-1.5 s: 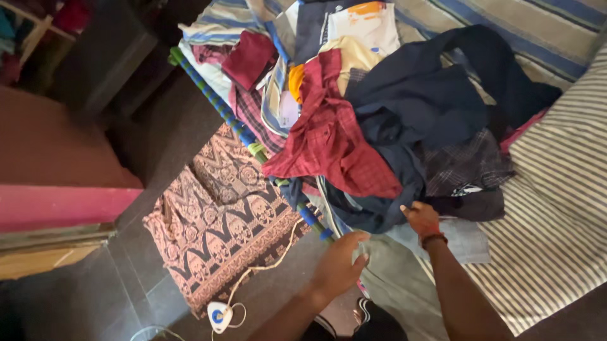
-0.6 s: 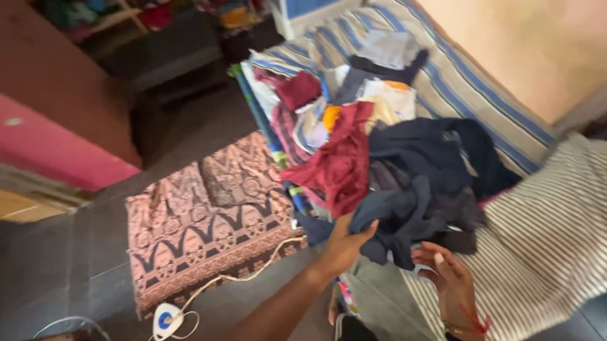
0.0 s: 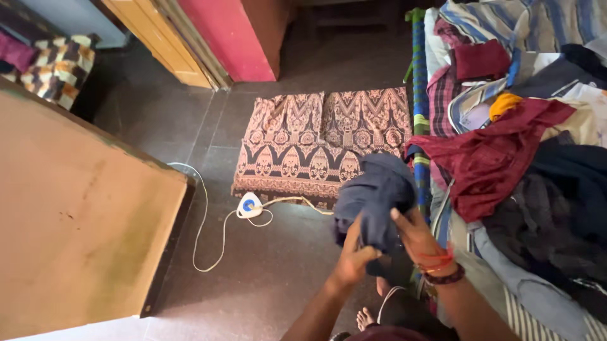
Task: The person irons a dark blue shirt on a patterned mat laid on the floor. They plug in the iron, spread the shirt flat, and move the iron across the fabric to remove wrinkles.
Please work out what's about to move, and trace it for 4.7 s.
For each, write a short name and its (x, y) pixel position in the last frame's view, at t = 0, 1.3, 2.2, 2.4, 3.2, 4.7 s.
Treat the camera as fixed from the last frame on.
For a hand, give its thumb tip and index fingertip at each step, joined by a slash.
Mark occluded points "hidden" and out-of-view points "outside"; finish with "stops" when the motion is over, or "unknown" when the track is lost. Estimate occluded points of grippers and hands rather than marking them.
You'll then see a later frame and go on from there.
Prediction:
dark blue shirt: (375, 201) (242, 183) (283, 139) (288, 152) (296, 184) (296, 184)
left hand: (374, 251)/(370, 209) (206, 176)/(206, 171) (258, 152)/(253, 141) (273, 169)/(268, 158) (280, 181)/(270, 169) (274, 204)/(271, 199)
right hand: (393, 211)/(390, 194) (259, 162)/(257, 157) (277, 137)/(278, 138) (290, 154)/(294, 154) (318, 175)/(308, 161) (329, 201)/(321, 192)

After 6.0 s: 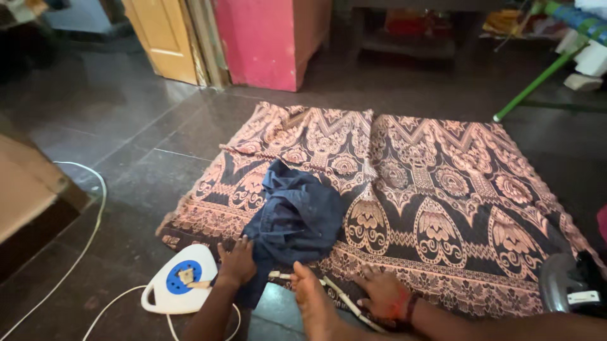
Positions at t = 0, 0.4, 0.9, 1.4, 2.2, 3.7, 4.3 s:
white and blue extension reel: (184, 278) (184, 285) (207, 284) (201, 295) (201, 294) (201, 295) (193, 294)
iron's plug with cream cord: (188, 278) (188, 278) (188, 278) (197, 291) (202, 270) (192, 281) (195, 278)
left hand: (251, 256)/(250, 238) (247, 252)/(244, 251) (159, 268)/(164, 261) (148, 286)/(137, 288) (154, 276)/(148, 279) (167, 291)/(158, 291) (166, 293)/(154, 288)
right hand: (362, 307)/(353, 273) (358, 274)/(352, 258) (207, 292)/(202, 282) (161, 306)/(173, 292) (178, 287)/(170, 273) (183, 285)/(174, 288) (205, 283)/(194, 259)

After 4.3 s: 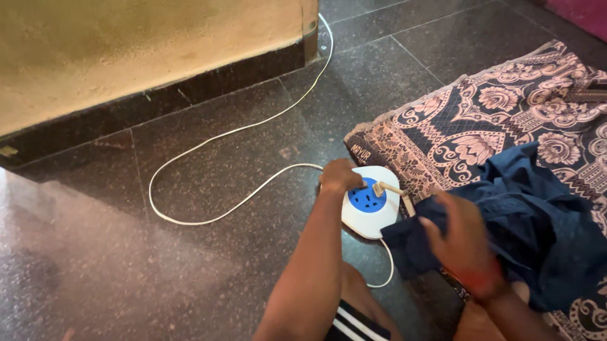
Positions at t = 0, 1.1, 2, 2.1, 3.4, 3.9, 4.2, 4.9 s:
left hand: (364, 186)/(355, 172) (489, 258)/(495, 238) outside outside outside (516, 170)/(521, 147) (494, 176)/(492, 146) (480, 179)/(472, 147)
right hand: (425, 220)/(436, 192) (536, 312)/(575, 290) outside unknown

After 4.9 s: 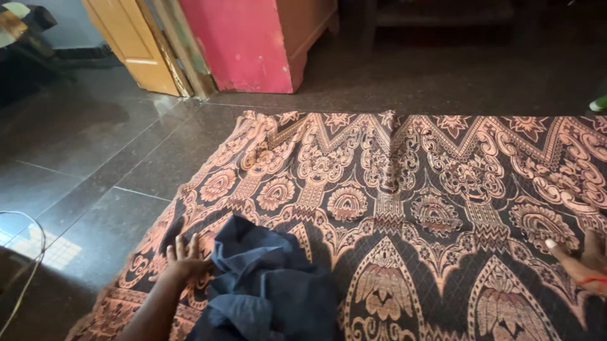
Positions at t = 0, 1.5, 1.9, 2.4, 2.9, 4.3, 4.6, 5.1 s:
dark blue shirt: (267, 284) (311, 296) outside outside outside (431, 332) outside outside
left hand: (220, 258)/(198, 235) (267, 290)/(266, 272) (306, 323)/(320, 306) (312, 322)/(318, 272) outside outside outside outside
right hand: (537, 237)/(574, 220) outside outside outside outside outside outside outside

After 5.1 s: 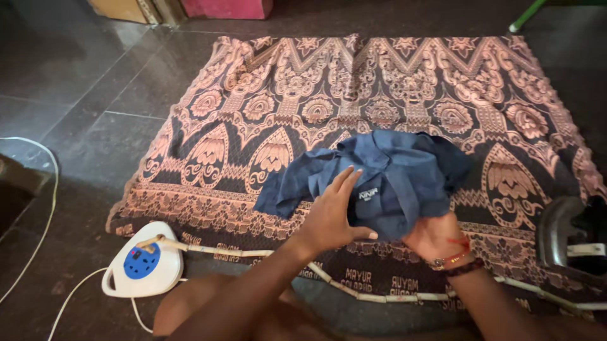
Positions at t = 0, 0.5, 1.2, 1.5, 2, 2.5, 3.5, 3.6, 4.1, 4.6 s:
dark blue shirt: (379, 180) (385, 172) (382, 185) (404, 187) (405, 187) (403, 179) (293, 170) (295, 174) (326, 205) (338, 191)
left hand: (377, 242)/(360, 167) (326, 186)/(333, 171) (317, 211)/(326, 181) (337, 264)/(338, 210) (334, 190)/(341, 187) (339, 195)/(331, 198) (245, 185)/(233, 182) (247, 185)/(235, 182) (261, 232)/(238, 215) (286, 204)/(271, 204)
right hand: (428, 185)/(399, 176) (424, 192)/(413, 181) (456, 182)/(424, 182) (493, 174)/(463, 160) (508, 180)/(487, 164) (431, 38)/(442, 17) (428, 255)/(415, 251) (426, 262)/(415, 254) (417, 273)/(396, 264) (398, 261)/(382, 258)

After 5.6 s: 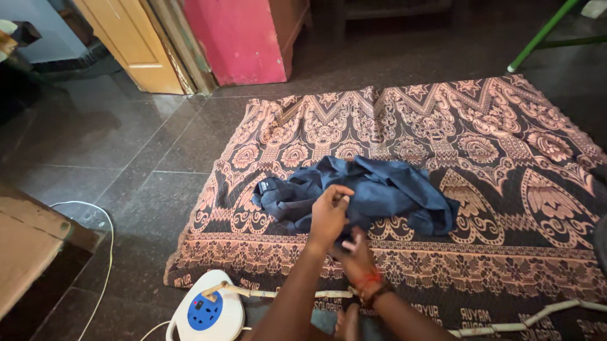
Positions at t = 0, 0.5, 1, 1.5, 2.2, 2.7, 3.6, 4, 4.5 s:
dark blue shirt: (360, 194) (347, 204) (348, 210) (360, 201) (362, 212) (365, 215) (370, 196) (375, 200) (424, 226)
left hand: (347, 198)/(350, 195) (288, 190)/(291, 186) (304, 200)/(305, 193) (309, 198)/(306, 193) (309, 213)/(302, 209) (361, 235)/(360, 233) (357, 243)/(349, 222) (335, 239)/(325, 223) (345, 241)/(334, 209)
right hand: (331, 247)/(351, 229) (387, 284)/(397, 293) (391, 300)/(388, 288) (345, 237)/(352, 230) (371, 262)/(375, 241) (368, 252)/(368, 243) (439, 235)/(461, 228) (491, 205)/(477, 201) (549, 248)/(552, 252)

